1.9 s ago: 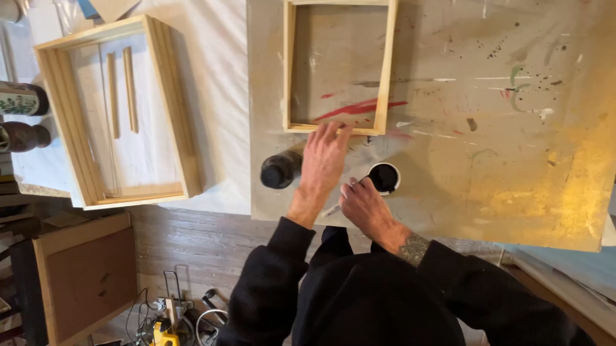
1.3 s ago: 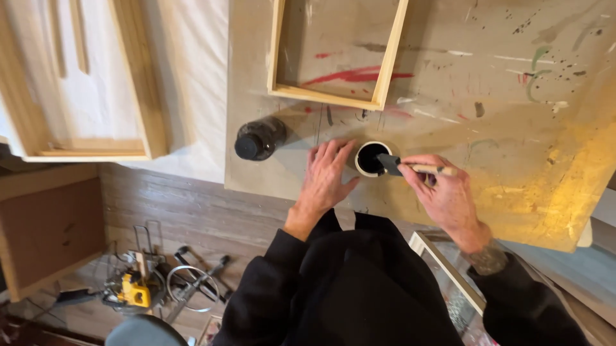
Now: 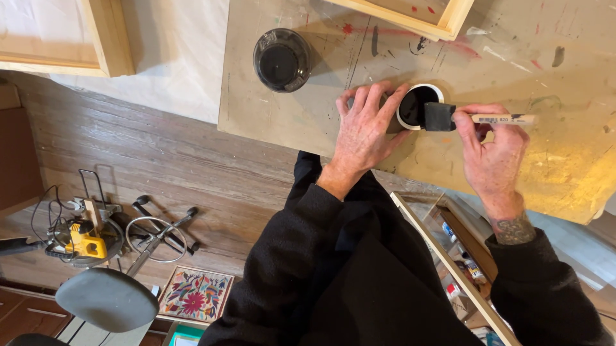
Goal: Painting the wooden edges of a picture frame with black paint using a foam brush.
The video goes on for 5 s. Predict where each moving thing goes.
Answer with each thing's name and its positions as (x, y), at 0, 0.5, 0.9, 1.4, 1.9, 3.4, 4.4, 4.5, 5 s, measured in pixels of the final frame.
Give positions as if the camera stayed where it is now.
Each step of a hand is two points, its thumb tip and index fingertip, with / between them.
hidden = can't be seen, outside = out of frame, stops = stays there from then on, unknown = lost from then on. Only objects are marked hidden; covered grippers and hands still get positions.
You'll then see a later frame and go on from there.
black foam brush with wooden handle: (472, 118) (473, 130) (521, 144) (570, 160) outside (356, 166) (336, 164) (330, 162) (386, 145)
light wooden picture frame: (404, 8) (404, 8) (404, 8) outside hidden hidden hidden hidden hidden
left hand: (408, 136)/(405, 84) (405, 137)/(405, 84) (397, 93)/(416, 55) (391, 34)/(401, 20) outside (351, 236)/(357, 183) (350, 243)/(356, 191) (349, 239)/(356, 191) (342, 236)/(353, 199)
right hand: (458, 113)/(463, 117) (458, 124)/(466, 130) (510, 137)/(508, 140) (576, 152)/(561, 151) outside (336, 173)/(340, 165) (331, 176)/(331, 169) (333, 167)/(335, 158) (374, 145)/(378, 136)

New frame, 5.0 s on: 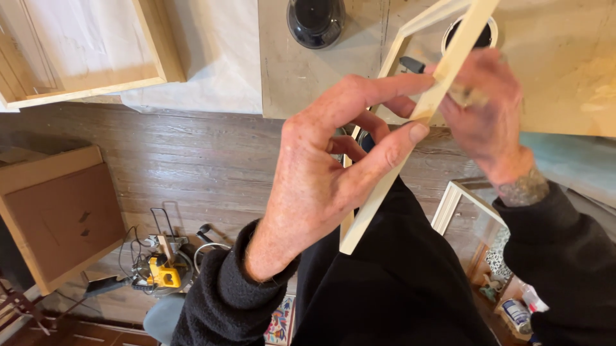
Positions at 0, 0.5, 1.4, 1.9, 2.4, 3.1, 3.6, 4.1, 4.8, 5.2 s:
black foam brush with wooden handle: (441, 81) (429, 69) (420, 63) (409, 70) (406, 72) (377, 138) (440, 105) (614, 13) outside (500, 108)
light wooden picture frame: (412, 108) (412, 107) (408, 108) (402, 109) (400, 112) (404, 113) (418, 111) (417, 113) (435, 142) (414, 116)
left hand: (419, 133)/(425, 82) (416, 133)/(423, 85) (413, 136)/(415, 83) (412, 134)/(416, 78) (410, 137)/(414, 85) (415, 135)/(414, 89) (421, 137)/(417, 112) (339, 185)/(344, 170) (358, 274)/(366, 260) (376, 193)/(385, 169)
right hand: (428, 85)/(430, 72) (409, 100)/(412, 79) (401, 100)/(402, 81) (404, 105)/(396, 87) (403, 109)/(401, 91) (391, 149)/(387, 129) (587, 58)/(592, 25) (518, 30)/outside outside (492, 109)/(481, 102)

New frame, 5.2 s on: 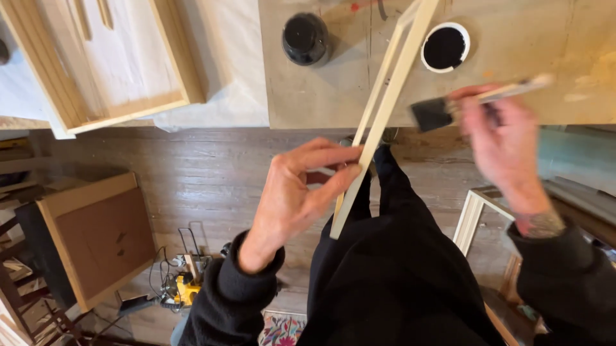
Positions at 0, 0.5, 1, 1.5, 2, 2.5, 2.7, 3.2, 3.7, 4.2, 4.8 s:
black foam brush with wooden handle: (472, 101) (388, 139) (379, 144) (392, 122) (385, 112) (399, 85) (392, 71) (391, 70) (393, 71) (384, 99) (380, 120)
light wooden picture frame: (379, 108) (372, 111) (368, 110) (368, 109) (369, 106) (369, 99) (367, 100) stops
left hand: (354, 174)/(362, 154) (358, 157)/(366, 136) (358, 153)/(361, 133) (356, 154)/(360, 134) (356, 155)/(360, 135) (353, 154)/(356, 135) (350, 154)/(353, 136) stops
right hand: (464, 102)/(455, 97) (380, 143)/(381, 137) (369, 149)/(365, 139) (383, 133)/(381, 128) (390, 111)/(386, 106) (403, 101)/(394, 85) (393, 95)/(382, 77) (390, 93)/(380, 78) (397, 94)/(390, 78) (395, 113)/(379, 98) (401, 137)/(374, 122)

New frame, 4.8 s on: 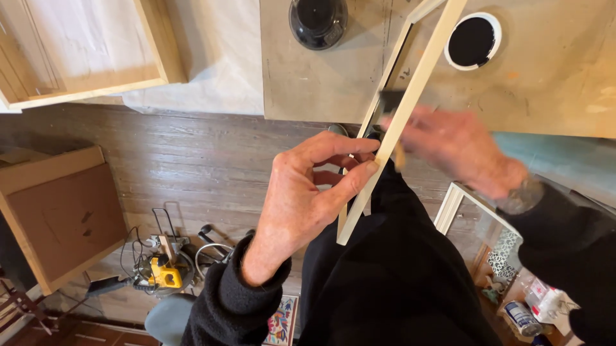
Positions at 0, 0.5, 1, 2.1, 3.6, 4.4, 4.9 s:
black foam brush with wooden handle: (395, 121) (399, 118) (396, 115) (375, 199) (612, 101) (459, 118) (398, 137)
light wooden picture frame: (395, 108) (394, 110) (395, 115) (392, 114) (407, 114) (430, 130) (425, 134)
left hand: (370, 169)/(375, 145) (372, 171)/(377, 147) (374, 171)/(378, 150) (373, 168)/(378, 147) (348, 214)/(351, 204) (398, 196)/(405, 168) (401, 193)/(406, 166)
right hand: (416, 141)/(389, 123) (409, 142)/(388, 122) (402, 140)/(387, 122) (390, 205)/(375, 195) (552, 89)/outside (451, 124)/(448, 118) (392, 143)/(394, 131)

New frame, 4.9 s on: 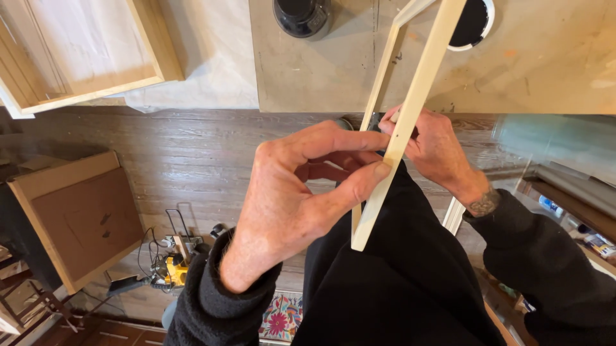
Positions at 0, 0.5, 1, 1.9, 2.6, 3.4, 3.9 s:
black foam brush with wooden handle: (391, 121) (395, 118) (421, 73) (405, 77) (407, 71) (403, 80) (393, 102)
right hand: (385, 127)/(386, 115) (395, 111)/(398, 106) (412, 77)/(416, 69) (405, 88)/(401, 77) (411, 78)/(405, 67) (403, 102)/(400, 86) (396, 118)/(392, 102)

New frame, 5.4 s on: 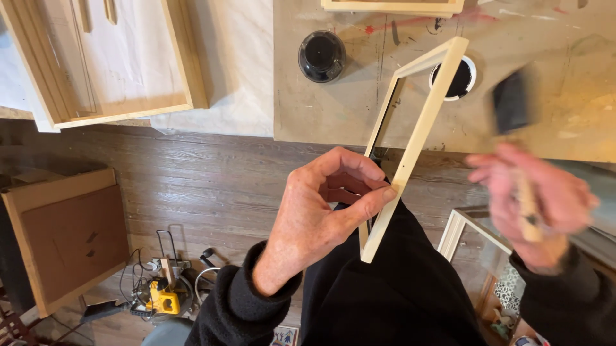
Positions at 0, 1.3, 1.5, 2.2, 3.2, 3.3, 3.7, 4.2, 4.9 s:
black foam brush with wooden handle: (518, 149) outside outside (530, 47) outside (604, 54) (457, 139) (391, 158) (391, 157)
light wooden picture frame: (404, 146) (403, 157) (402, 157) (411, 147) (427, 122) (427, 129) (397, 131) (386, 124) (383, 122)
left hand: (386, 194)/(381, 178) (393, 200)/(372, 189) (386, 200)/(369, 186) (348, 198)/(348, 185) (368, 232)/(372, 222) (365, 234)/(372, 217) (370, 181)/(375, 163) (374, 162)/(379, 145) (371, 162)/(375, 142)
right hand: (518, 199)/(516, 158) (577, 160)/outside (542, 151)/(607, 120) (449, 82)/(525, 20) (607, 7)/outside outside (462, 132)/(454, 132) (385, 156)/(388, 149) (377, 168)/(381, 157)

